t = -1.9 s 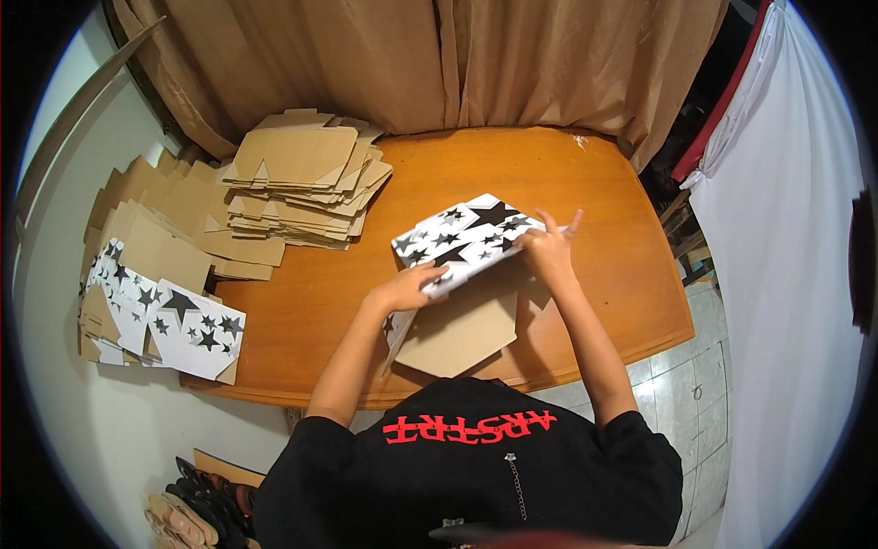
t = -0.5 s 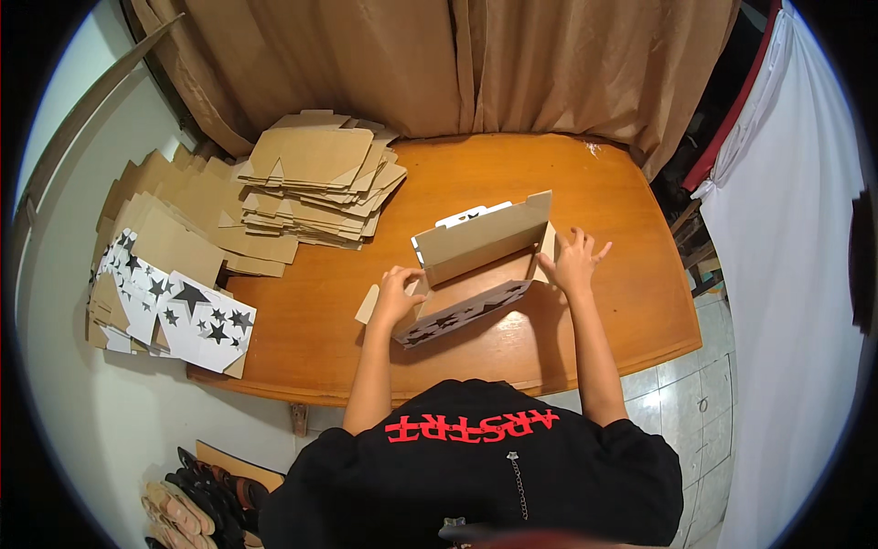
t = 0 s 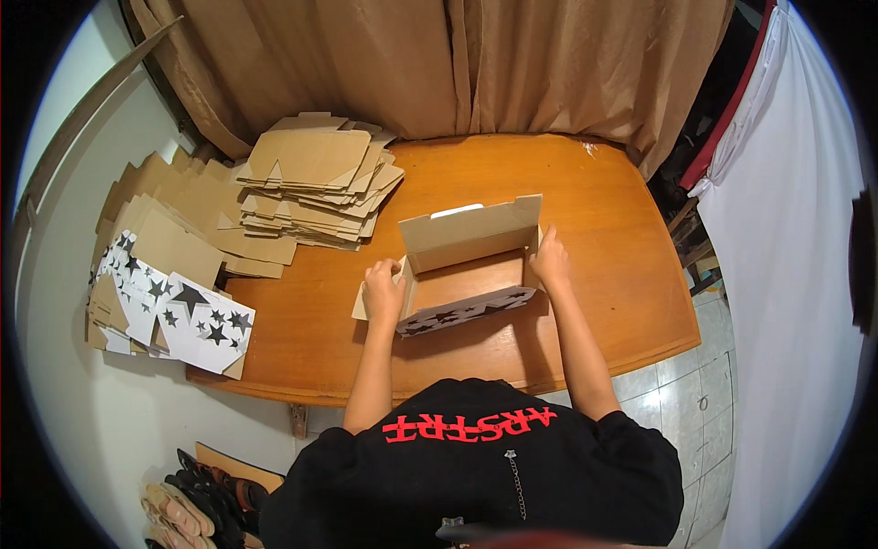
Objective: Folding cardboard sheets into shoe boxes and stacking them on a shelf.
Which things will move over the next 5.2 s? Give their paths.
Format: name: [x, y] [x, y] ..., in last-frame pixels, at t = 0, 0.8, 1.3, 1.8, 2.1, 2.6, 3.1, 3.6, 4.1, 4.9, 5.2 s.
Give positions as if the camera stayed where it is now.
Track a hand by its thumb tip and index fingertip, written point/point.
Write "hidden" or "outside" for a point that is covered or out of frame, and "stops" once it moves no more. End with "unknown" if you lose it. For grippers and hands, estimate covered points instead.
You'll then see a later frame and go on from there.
left hand: [400, 278]/[397, 267] [430, 325]/[391, 265] [461, 325]/[426, 264] [464, 329]/[444, 274] [464, 330]/[453, 291] [465, 332]/[447, 281] [386, 287]/[356, 279] [449, 313]/[431, 294] [445, 317]/[430, 296] [434, 290]/[429, 281] [436, 295]/[436, 294]
right hand: [534, 254]/[550, 231] [535, 268]/[536, 248] [533, 270]/[533, 248] [578, 253]/[564, 263] [528, 257]/[531, 240] [499, 279]/[516, 237] [495, 276]/[524, 239] [488, 276]/[518, 239] [487, 276]/[522, 242] [488, 271]/[521, 242] [490, 279]/[521, 243]

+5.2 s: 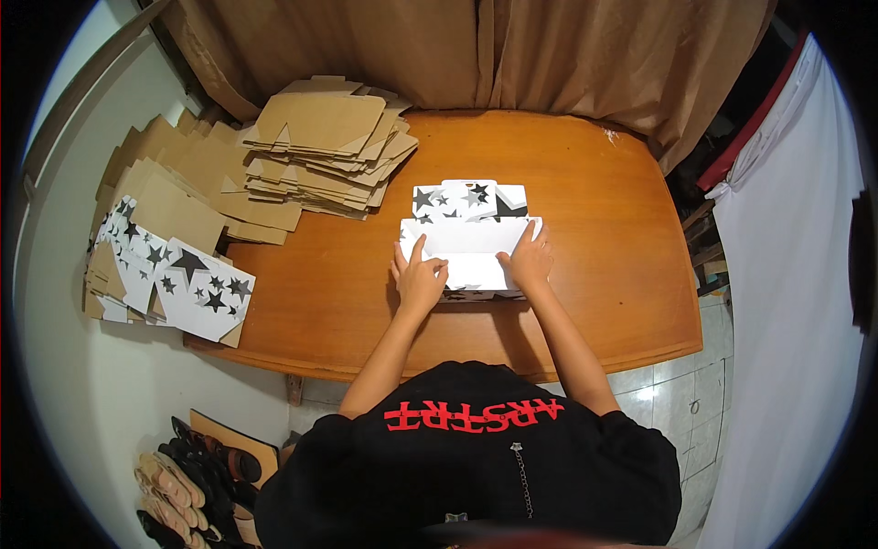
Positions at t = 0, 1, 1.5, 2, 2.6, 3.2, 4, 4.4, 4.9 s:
star-patterned cardboard shoe box: [471, 250] [465, 219] [453, 211] [461, 232] [473, 237] [474, 250] [470, 243] [473, 232] [470, 230]
left hand: [445, 269]/[444, 269] [404, 247]/[383, 223] [470, 281]/[467, 249] [514, 314]/[533, 297] [422, 284]/[416, 277] [421, 274]/[414, 268] [439, 272]/[400, 254] [466, 280]/[457, 261] [463, 289]/[463, 269]
right hand: [500, 257]/[535, 224] [516, 206]/[551, 194] [532, 214]/[518, 210] [516, 243]/[531, 234] [527, 237]/[533, 224] [550, 202]/[544, 194] [505, 269]/[519, 248] [505, 250]/[523, 231] [501, 258]/[511, 239]

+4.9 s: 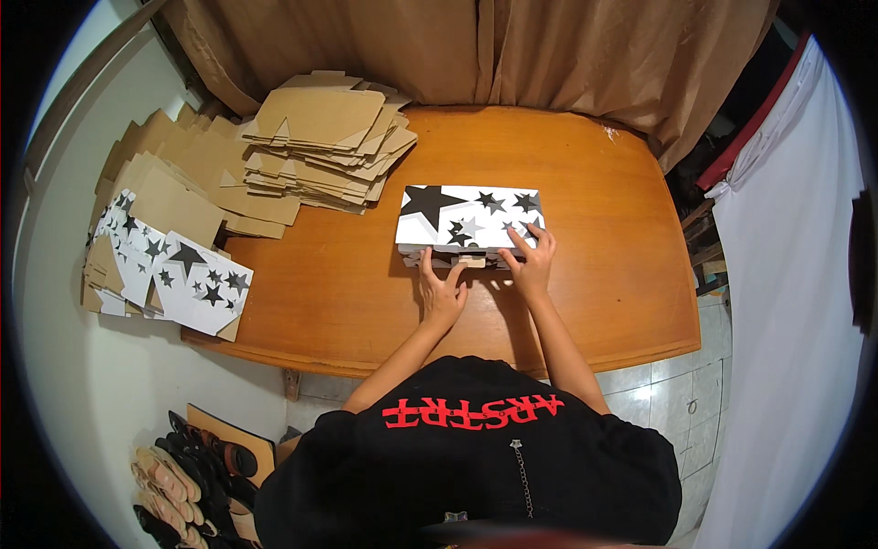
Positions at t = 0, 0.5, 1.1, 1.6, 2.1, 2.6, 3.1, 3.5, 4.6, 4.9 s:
star-patterned cardboard shoe box: [471, 224] [472, 222] [474, 222] [474, 221] [473, 222] [473, 224] [472, 223] [475, 219] [447, 263] [439, 270]
left hand: [463, 283]/[462, 263] [452, 262]/[445, 246] [445, 249]/[443, 236] [448, 253]/[444, 236] [455, 254]/[455, 239] [458, 258]/[454, 242] [468, 256]/[460, 239] [469, 251]/[461, 237] [395, 241]/[377, 224] [410, 288]/[392, 273]
right hand: [501, 252]/[512, 233] [503, 251]/[511, 235] [504, 251]/[512, 236] [504, 256]/[510, 236] [505, 257]/[507, 243] [497, 262]/[504, 244] [481, 253]/[486, 242] [479, 248]/[485, 239] [446, 296]/[457, 274] [479, 298]/[507, 277]

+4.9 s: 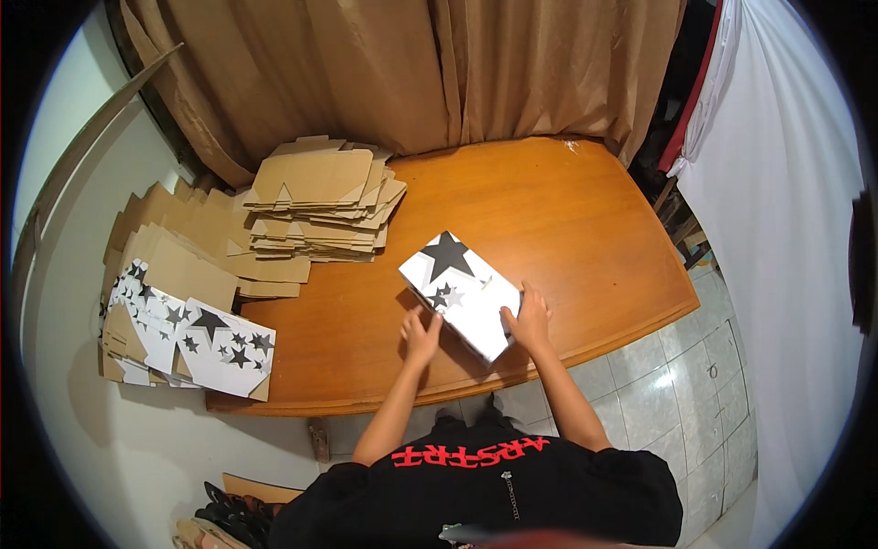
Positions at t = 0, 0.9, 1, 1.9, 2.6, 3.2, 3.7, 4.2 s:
star-patterned cardboard shoe box: [461, 295] [433, 496] outside hidden hidden hidden hidden hidden
left hand: [439, 317]/[418, 309] [487, 541]/[415, 530] outside unknown
right hand: [502, 310]/[521, 287] [527, 499]/[495, 446] [512, 531]/[459, 477] unknown

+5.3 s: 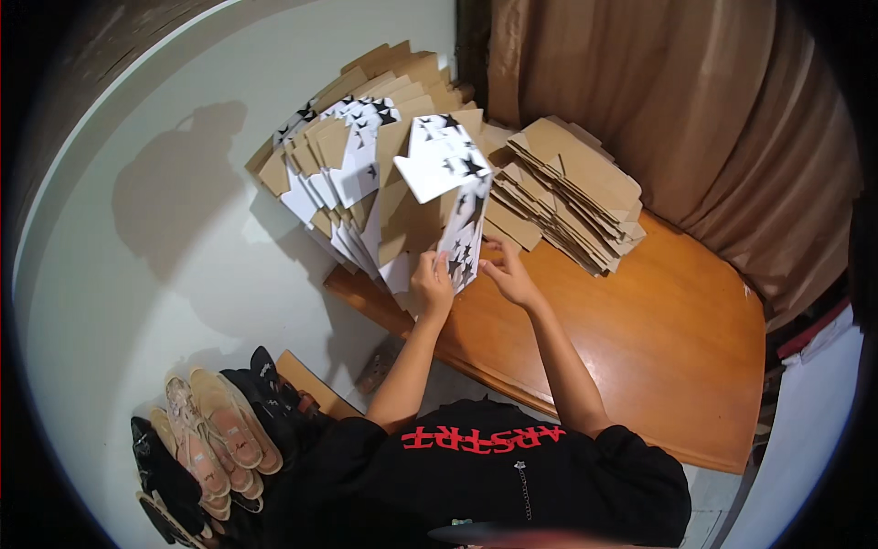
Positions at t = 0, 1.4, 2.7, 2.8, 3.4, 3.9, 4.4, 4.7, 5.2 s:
star-patterned cardboard shoe box: [442, 199] [670, 344] [651, 336] [650, 335] [656, 336] [650, 339] [656, 345] [653, 347] [662, 349]
left hand: [439, 257]/[435, 258] [626, 335]/[613, 314] [591, 342]/[587, 305] [589, 346]/[587, 304] [605, 344]/[600, 289] [617, 367]/[614, 321] [619, 368]/[610, 334] [620, 368]/[612, 330] [606, 336]/[596, 314]
right hand: [479, 267]/[486, 242] [673, 379]/[671, 383] [670, 347]/[687, 333] [673, 347]/[689, 328] [665, 360]/[673, 335] [678, 368]/[689, 362] [668, 348]/[673, 339] [645, 352]/[672, 335] [640, 351]/[673, 338]

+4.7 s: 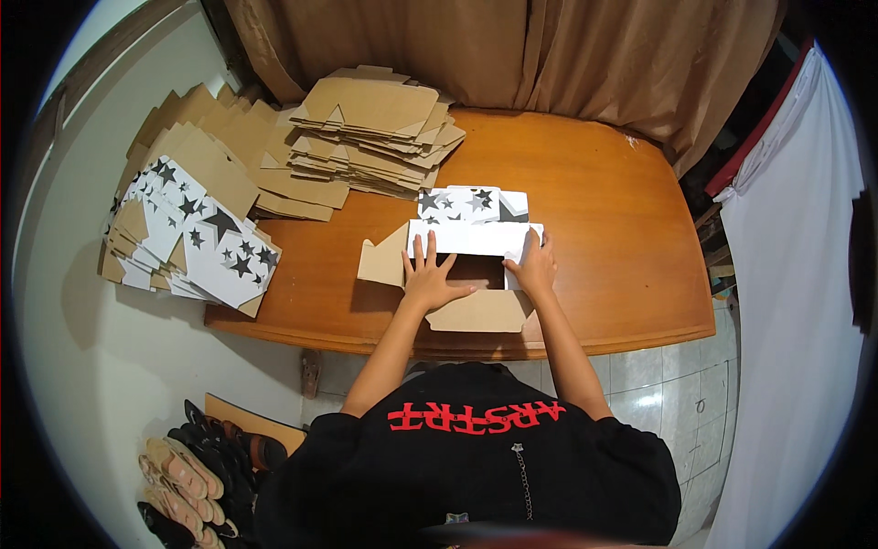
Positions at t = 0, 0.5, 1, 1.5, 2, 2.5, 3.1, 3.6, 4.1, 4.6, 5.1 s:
star-patterned cardboard shoe box: [473, 264] [475, 265] [474, 265] [476, 263] [473, 257] [475, 254] [473, 255] [470, 253] [465, 232] [446, 188] [461, 224]
left hand: [473, 294]/[452, 256] [430, 269]/[411, 250] [463, 284]/[450, 256] [462, 317]/[455, 274] [455, 264]/[446, 244] [464, 280]/[457, 261] [462, 291]/[447, 264] [444, 294]/[423, 256] [419, 252]/[401, 226] [437, 243]/[411, 198] [498, 298]/[506, 293]
right hand: [508, 263]/[534, 231] [501, 264]/[539, 234] [499, 257]/[541, 233] [501, 257]/[544, 233] [516, 240]/[538, 231] [503, 257]/[538, 232] [504, 258]/[537, 229] [495, 250]/[523, 220] [525, 206]/[551, 201] [523, 218]/[520, 219] [553, 217]/[533, 228]

